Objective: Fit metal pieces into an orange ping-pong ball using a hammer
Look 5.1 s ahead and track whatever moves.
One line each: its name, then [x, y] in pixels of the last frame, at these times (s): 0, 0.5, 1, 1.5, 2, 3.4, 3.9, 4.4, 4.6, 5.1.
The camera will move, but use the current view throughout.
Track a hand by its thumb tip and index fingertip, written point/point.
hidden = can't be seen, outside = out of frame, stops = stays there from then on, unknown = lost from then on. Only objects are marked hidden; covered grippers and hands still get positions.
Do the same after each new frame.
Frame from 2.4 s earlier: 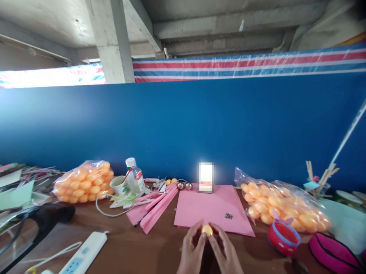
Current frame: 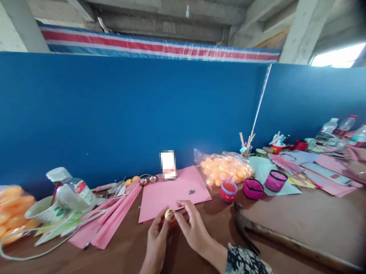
left hand: [171, 216]/[169, 207] [173, 217]/[171, 208] [174, 217]/[173, 209] [175, 218]/[175, 210] [176, 219]/[176, 211] [178, 218]/[178, 211] [178, 220]/[174, 206] [176, 219]/[172, 206] [176, 219]/[172, 206] [173, 217]/[170, 206]
right hand: [180, 215]/[178, 206] [198, 188]/[195, 185] [200, 193]/[197, 191] [200, 194]/[196, 193] [195, 190]/[191, 190] [193, 192]/[189, 192] [192, 193]/[189, 195] [194, 190]/[192, 189] [191, 191]/[190, 192] [185, 210]/[184, 212]

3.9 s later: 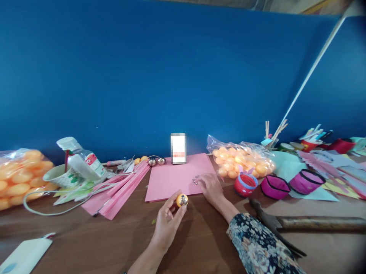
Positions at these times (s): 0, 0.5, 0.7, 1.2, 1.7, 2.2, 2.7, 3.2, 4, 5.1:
right hand: [201, 180]/[198, 182] [204, 178]/[201, 177] [202, 179]/[200, 179] [193, 198]/[192, 199] [193, 202]/[191, 201] [194, 201]/[192, 202] [192, 203]/[191, 205] stops

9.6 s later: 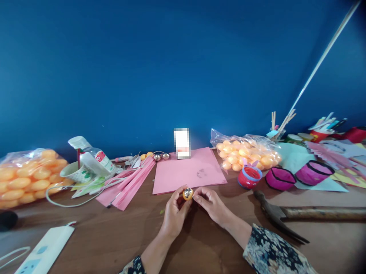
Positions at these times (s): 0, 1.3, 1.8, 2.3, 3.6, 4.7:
right hand: [196, 196]/[195, 200] [195, 196]/[195, 200] [195, 196]/[195, 201] [195, 196]/[195, 200] [197, 192]/[197, 194] [200, 196]/[193, 192]

